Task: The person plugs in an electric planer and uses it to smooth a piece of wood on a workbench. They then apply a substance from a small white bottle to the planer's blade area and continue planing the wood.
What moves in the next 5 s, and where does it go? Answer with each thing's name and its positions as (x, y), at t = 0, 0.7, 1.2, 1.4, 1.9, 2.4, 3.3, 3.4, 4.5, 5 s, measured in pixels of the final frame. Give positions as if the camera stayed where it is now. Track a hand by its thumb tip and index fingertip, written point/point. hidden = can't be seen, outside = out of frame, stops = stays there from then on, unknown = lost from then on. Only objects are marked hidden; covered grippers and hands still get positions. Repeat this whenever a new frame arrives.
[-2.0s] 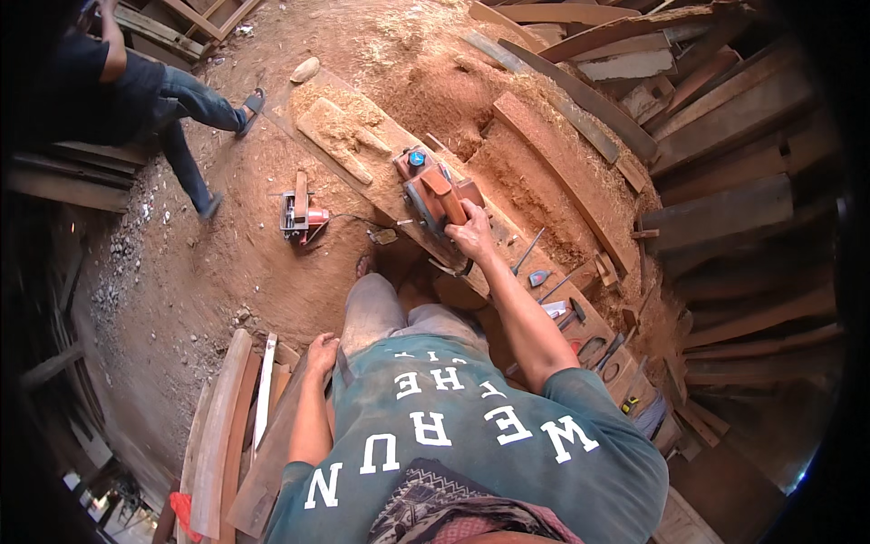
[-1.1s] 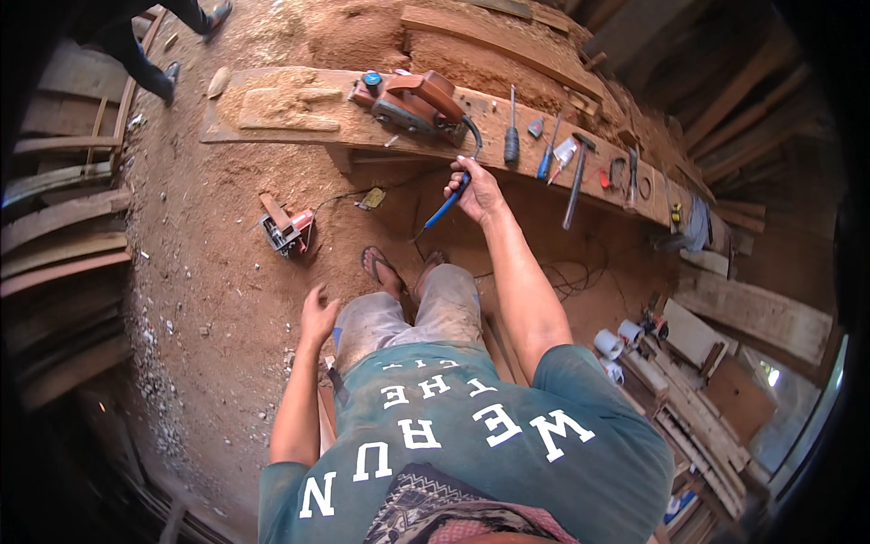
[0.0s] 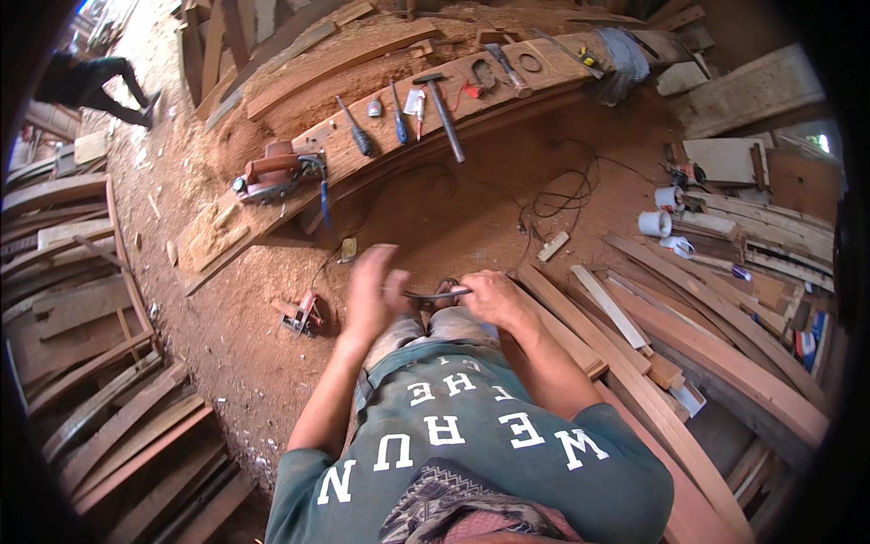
black power cord with blue sleeve and plug: (435, 295) (450, 306) (392, 227) (339, 214) (384, 215) (479, 228) (561, 219) (561, 221) (521, 259) (460, 236)
white power strip: (553, 246) (553, 246) (553, 246) (553, 246) (553, 246) (553, 246) (553, 246) (553, 246) (553, 246) (545, 231)
left hand: (401, 276)/(388, 247) (338, 349)/(332, 352) (454, 275)/(452, 263) (392, 285)/(388, 285) (302, 309)/(306, 309) (340, 278)/(342, 274) (470, 258)/(464, 269) (458, 259)/(452, 269) (359, 276)/(357, 277) (367, 254)/(355, 236)
right hand: (467, 293)/(462, 288) (557, 254)/(554, 248) (476, 243)/(468, 222) (528, 219)/(526, 216) (593, 220)/(594, 228) (577, 229)/(573, 228) (596, 223)/(591, 223) (599, 222)/(594, 223) (621, 249)/(619, 250) (548, 238)/(556, 236)

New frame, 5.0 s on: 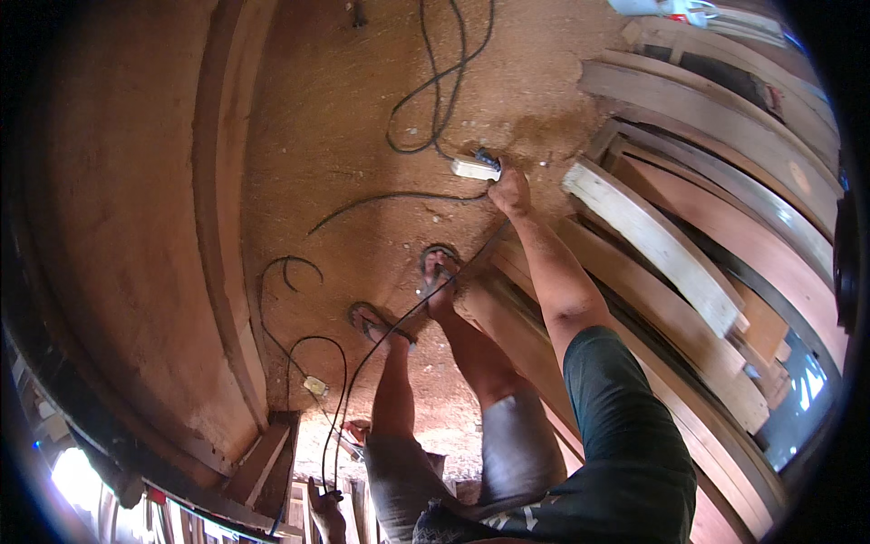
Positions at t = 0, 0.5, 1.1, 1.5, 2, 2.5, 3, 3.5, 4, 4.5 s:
black power cord with blue sleeve and plug: (374, 347) (362, 307) (352, 310) (348, 312) (346, 315) (347, 314) (348, 316) (365, 287) stops
white power strip: (476, 170) (429, 204) (429, 204) (429, 204) (429, 204) (429, 204) (429, 204) (429, 204) (429, 204) hidden
left hand: (333, 495)/(310, 479) (368, 466)/(344, 452) (390, 460)/(368, 442) (389, 459)/(367, 443) (389, 460)/(366, 444) (382, 459)/(359, 442) (379, 459)/(358, 442) (381, 452)/(358, 436) (387, 510)/(380, 497) (400, 503)/(402, 494)
right hand: (491, 178)/(501, 159) (472, 165)/(479, 163) (432, 215)/(437, 214) (425, 214)/(432, 213) (430, 212)/(437, 210) (429, 209)/(438, 207) (435, 212)/(442, 210) (434, 213)/(456, 192) (390, 502)/(362, 480) (260, 534)/(218, 529)

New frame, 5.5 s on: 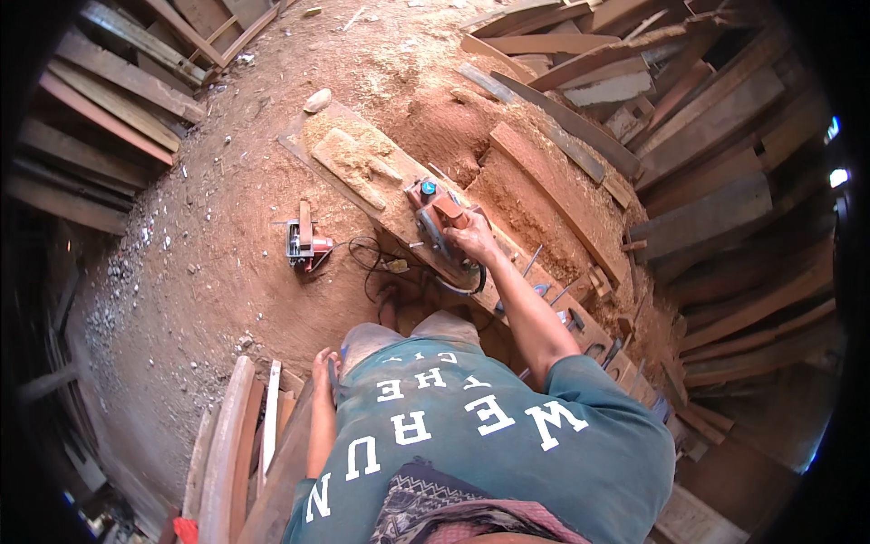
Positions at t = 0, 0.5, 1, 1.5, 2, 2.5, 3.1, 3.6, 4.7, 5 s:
left hand: (334, 351)/(333, 346) (349, 374)/(350, 376) (348, 370)/(347, 370) (348, 369)/(348, 370) (346, 371)/(344, 372) (333, 375)/(332, 377) (383, 204)/(385, 195) (435, 197)/(438, 195) stops
right hand: (449, 231)/(449, 222) (434, 222)/(437, 213) (437, 220)/(437, 211) (436, 220)/(437, 210) (435, 222)/(440, 209) (427, 224)/(432, 210) (456, 236)/(466, 216) (493, 297)/(498, 293) (466, 348)/(472, 345) (461, 354)/(467, 352)

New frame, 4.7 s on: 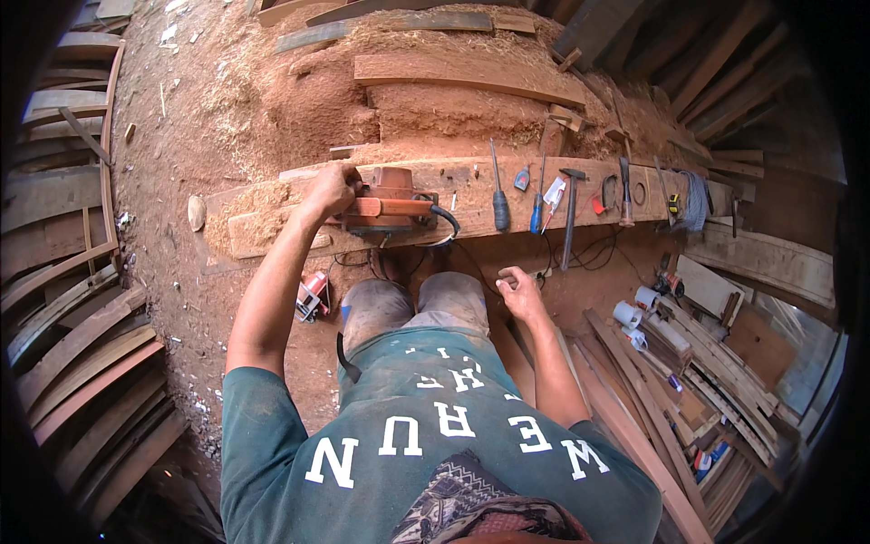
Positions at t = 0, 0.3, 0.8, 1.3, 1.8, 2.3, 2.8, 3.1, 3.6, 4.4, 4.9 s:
small white nozzle bottle: hidden hidden hidden hidden hidden hidden hidden hidden hidden (563, 456) (664, 431)
left hand: (357, 186)/(357, 185) (359, 185)/(355, 183) (350, 185)/(341, 183) (427, 193)/(419, 179) (556, 310)/(557, 299) (593, 283)/(595, 278) (609, 281)/(610, 274) (615, 281)/(613, 274) (620, 298)/(616, 292) (624, 307)/(620, 301) (667, 388)/(666, 386)
right hand: (500, 282)/(502, 273) (499, 289)/(503, 281) (509, 302)/(511, 298) (516, 353)/(508, 349) (530, 364)/(521, 361) (561, 373)/(552, 372) (571, 380)/(564, 381) (590, 431)/(586, 434) (573, 458)/(569, 462) (566, 456)/(564, 457) (663, 435)/(665, 433)

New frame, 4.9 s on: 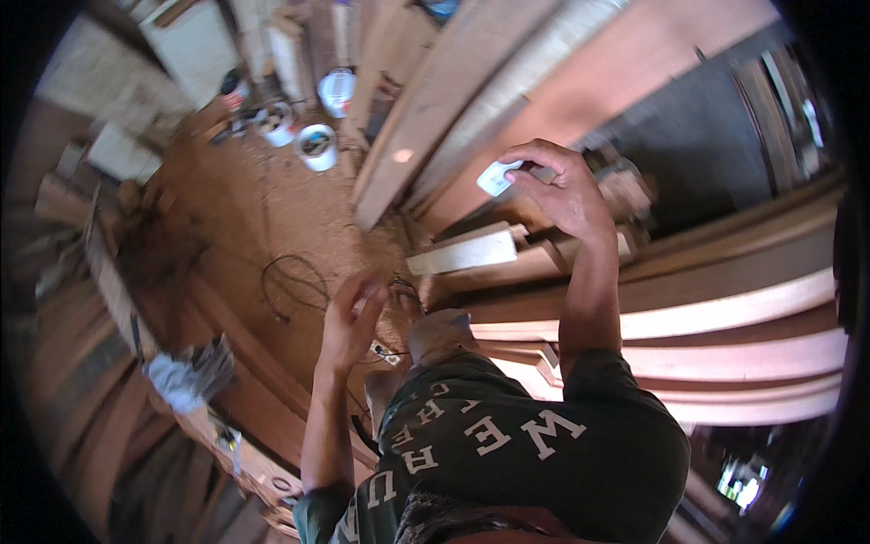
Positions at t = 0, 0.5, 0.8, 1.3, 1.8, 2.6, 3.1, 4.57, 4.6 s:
small white nozzle bottle: (498, 177) outside outside outside outside outside outside outside outside
left hand: (382, 296)/(375, 273) outside/(190, 543) outside (480, 526)/(478, 526) (482, 542)/(480, 543) outside outside stops
right hand: (512, 178)/(503, 161) outside outside outside outside outside outside outside outside

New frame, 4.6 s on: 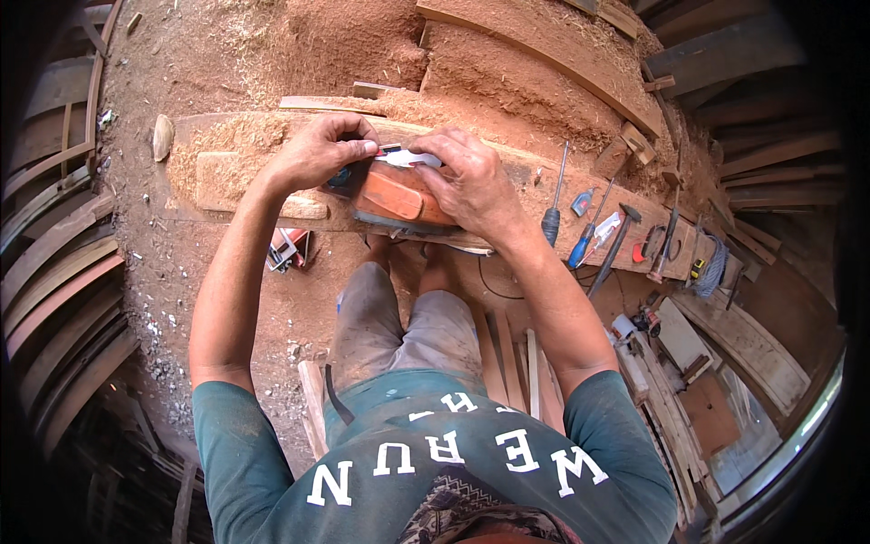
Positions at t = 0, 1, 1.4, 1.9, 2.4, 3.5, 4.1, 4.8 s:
small white nozzle bottle: (411, 159) (427, 168) (429, 168) (422, 166) (420, 165) (447, 168) (459, 178) (475, 186)
left hand: (378, 147)/(373, 150) (375, 149)/(371, 150) (376, 164)/(371, 155) (374, 163)/(370, 150) (367, 162)/(368, 152) (377, 161)/(377, 153) (380, 159)/(376, 152) (383, 164)/(380, 155)
right hand: (425, 169)/(418, 149) (441, 177)/(435, 157) (442, 179)/(437, 159) (435, 176)/(431, 156) (432, 175)/(428, 154) (459, 178)/(458, 161) (470, 192)/(472, 171) (485, 199)/(491, 180)

